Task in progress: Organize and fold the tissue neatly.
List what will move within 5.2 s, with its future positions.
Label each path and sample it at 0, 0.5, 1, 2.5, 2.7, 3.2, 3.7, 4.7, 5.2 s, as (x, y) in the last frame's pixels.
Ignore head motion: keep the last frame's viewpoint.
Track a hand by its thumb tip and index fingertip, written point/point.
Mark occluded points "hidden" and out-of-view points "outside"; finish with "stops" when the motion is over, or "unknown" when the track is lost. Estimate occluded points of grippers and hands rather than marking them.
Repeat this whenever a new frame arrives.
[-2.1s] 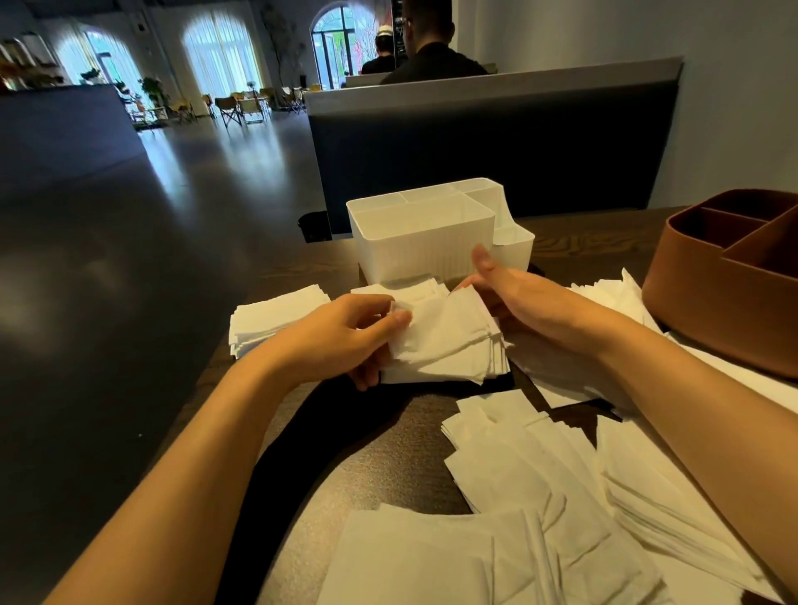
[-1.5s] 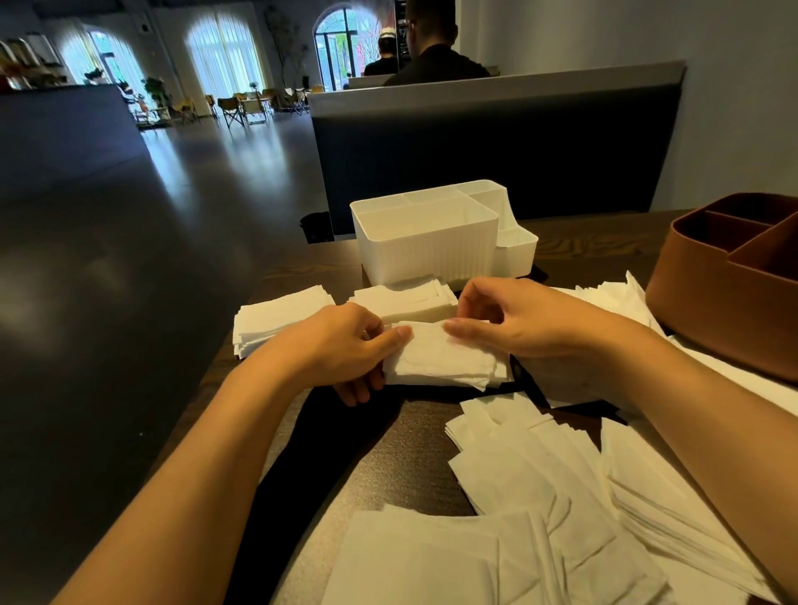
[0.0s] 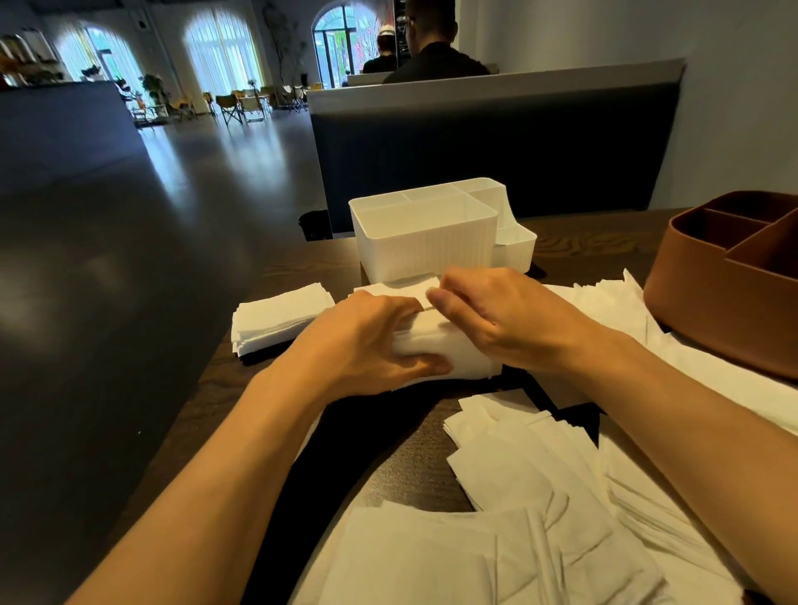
small stack of folded white tissues: (443, 346) (437, 336) (436, 325) (395, 280) (409, 289) stops
bunch of creased white tissues: (549, 480) (549, 480) (549, 480) (549, 480) (549, 480) (549, 480) (539, 463) (436, 367) (445, 346)
left hand: (447, 361)/(435, 313) (439, 319)/(427, 329) (421, 299)/(424, 298) (365, 262)/(362, 249) (406, 267)/(411, 254) (496, 399)/(475, 395) (527, 439)/(516, 419) (412, 347)/(409, 339) (428, 309)/(454, 317)
right hand: (434, 293)/(443, 306) (438, 308)/(439, 311) (448, 288)/(438, 297) (441, 302)/(431, 253) (442, 302)/(433, 244) (433, 311)/(462, 337) (428, 324)/(445, 348) (471, 259)/(465, 280) (423, 324)/(442, 280)

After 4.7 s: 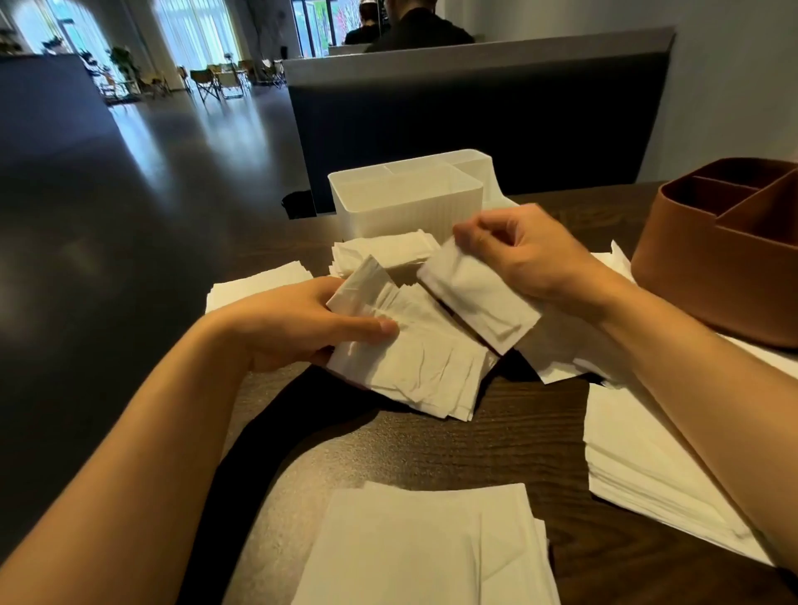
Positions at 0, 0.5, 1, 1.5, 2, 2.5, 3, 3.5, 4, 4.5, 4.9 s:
bunch of creased white tissues: (418, 343) (428, 322) (414, 298) (436, 289) (435, 321) (435, 316) (422, 319) (419, 327) (403, 332) (404, 338) (425, 341)
left hand: (393, 324)/(391, 316) (408, 283)/(437, 292) (368, 251)/(390, 261) (410, 287)/(434, 307) (411, 306)/(436, 308) (415, 298)/(429, 308) (415, 369)/(415, 333) (421, 365)/(423, 317) (422, 359)/(427, 329) (417, 339)/(414, 336) (412, 344)/(392, 357)
right hand: (453, 230)/(448, 253) (404, 298)/(424, 254) (424, 308)/(422, 285) (441, 249)/(438, 231) (440, 279)/(447, 292) (427, 333)/(418, 298) (428, 337)/(417, 307) (402, 336)/(396, 297) (373, 306)/(401, 307) (367, 309)/(399, 308) (438, 344)/(428, 315)

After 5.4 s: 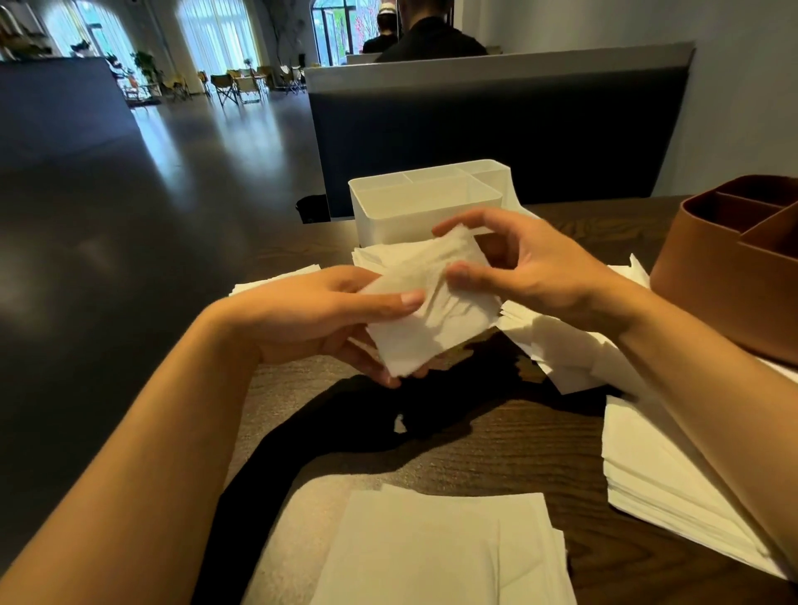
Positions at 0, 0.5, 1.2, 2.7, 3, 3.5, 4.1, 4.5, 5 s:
bunch of creased white tissues: (431, 303) (427, 297) (423, 307) (420, 316) (419, 306) (431, 318) (433, 317) (434, 327) (433, 332)
left hand: (421, 304)/(425, 319) (456, 321)/(483, 289) (467, 330)/(494, 306) (451, 295)/(482, 327) (440, 325)/(457, 320) (438, 359)/(445, 326) (426, 260)/(478, 316) (452, 346)/(462, 337) (441, 361)/(418, 327)
right hand: (454, 276)/(439, 232) (427, 253)/(419, 202) (443, 229)/(423, 229) (450, 241)/(433, 278) (444, 294)/(426, 263) (442, 340)/(425, 287) (446, 278)/(427, 271) (434, 297)/(421, 239) (449, 350)/(437, 308)

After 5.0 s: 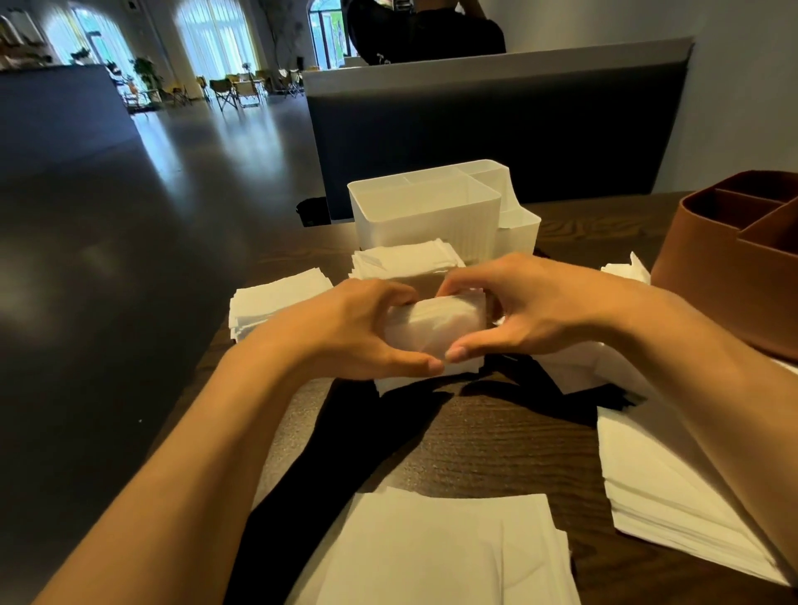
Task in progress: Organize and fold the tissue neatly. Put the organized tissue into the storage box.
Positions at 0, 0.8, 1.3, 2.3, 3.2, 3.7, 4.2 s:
bunch of creased white tissues: (433, 334) (425, 327) (409, 285) (265, 268) (273, 281) stops
pile of flat white tissues: (449, 550) (449, 550) (449, 550) (449, 550) (449, 550) (449, 550) (431, 480)
left hand: (442, 362)/(419, 329) (416, 313)/(408, 317) (389, 259)/(406, 274) (263, 243)/(260, 275) (285, 239)/(275, 283) (403, 348)/(385, 367) (414, 361)/(392, 388)
right hand: (450, 352)/(437, 309) (440, 306)/(434, 318) (452, 261)/(423, 296) (415, 322)/(391, 341) (402, 348)/(394, 358) (404, 534)/(426, 466) (441, 457)/(438, 408)

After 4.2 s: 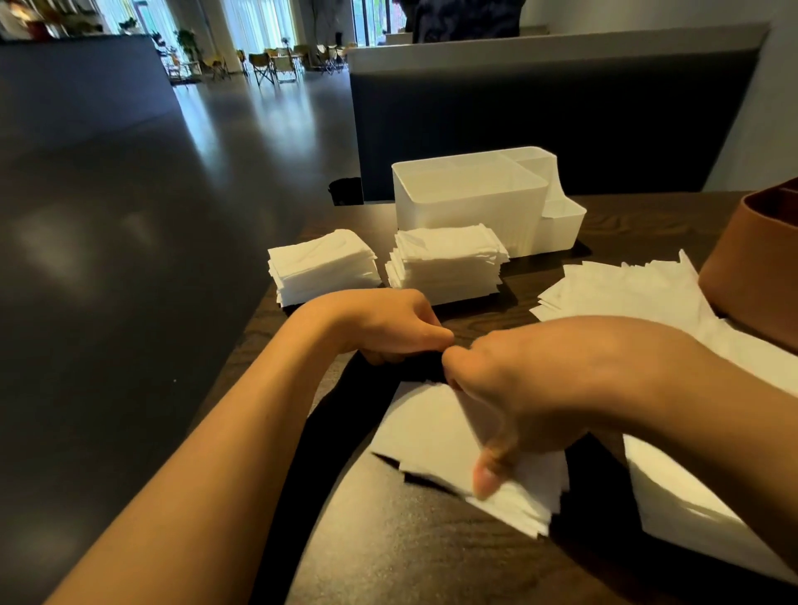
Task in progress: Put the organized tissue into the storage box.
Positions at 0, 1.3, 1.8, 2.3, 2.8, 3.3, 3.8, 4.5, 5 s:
pile of flat white tissues: (464, 452) (492, 308) (488, 309) (479, 309) (481, 305) (483, 308) (493, 312) (495, 277) (463, 256)
left hand: (452, 341)/(430, 364) (490, 324)/(484, 287) (500, 324)/(485, 270) (503, 320)/(482, 267) (499, 319)/(481, 268) (482, 339)/(472, 284) (493, 311)/(485, 295) (466, 258)/(469, 269) (438, 236)/(443, 253)
right hand: (475, 431)/(473, 387) (497, 315)/(481, 252) (523, 265)/(511, 277) (515, 271)/(506, 253) (512, 303)/(498, 283) (500, 328)/(488, 286) (510, 294)/(503, 292) (534, 262)/(520, 237) (518, 270)/(490, 257)

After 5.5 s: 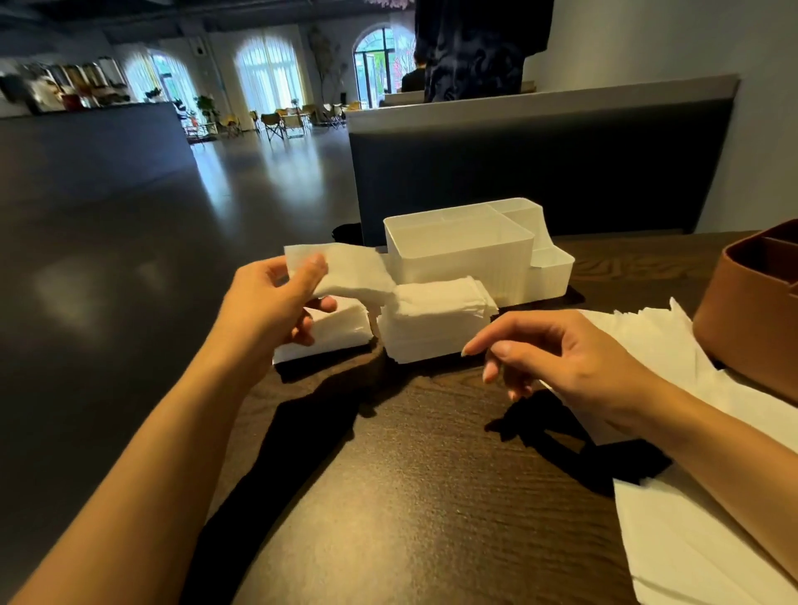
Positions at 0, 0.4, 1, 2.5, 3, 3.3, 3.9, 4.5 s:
pile of flat white tissues: (339, 272) (309, 290) (305, 300) stops
fanned bunch of loose white tissues: (642, 347) (642, 347) (642, 347) (642, 347) (583, 349) (589, 330) (535, 325) (516, 400)
left hand: (321, 251)/(332, 267) (285, 272)/(290, 283) (286, 286)/(282, 301) (491, 358)/(470, 400) (493, 361)/(476, 406) (493, 361)/(480, 406) (504, 352)/(522, 345) (487, 372)/(507, 371)
right hand: (495, 345)/(470, 349) (489, 358)/(464, 365) (489, 356)/(467, 363) (573, 427)/(565, 316) (562, 377)/(541, 310) (564, 303)/(570, 277) (542, 271)/(504, 282) (508, 323)/(485, 320)

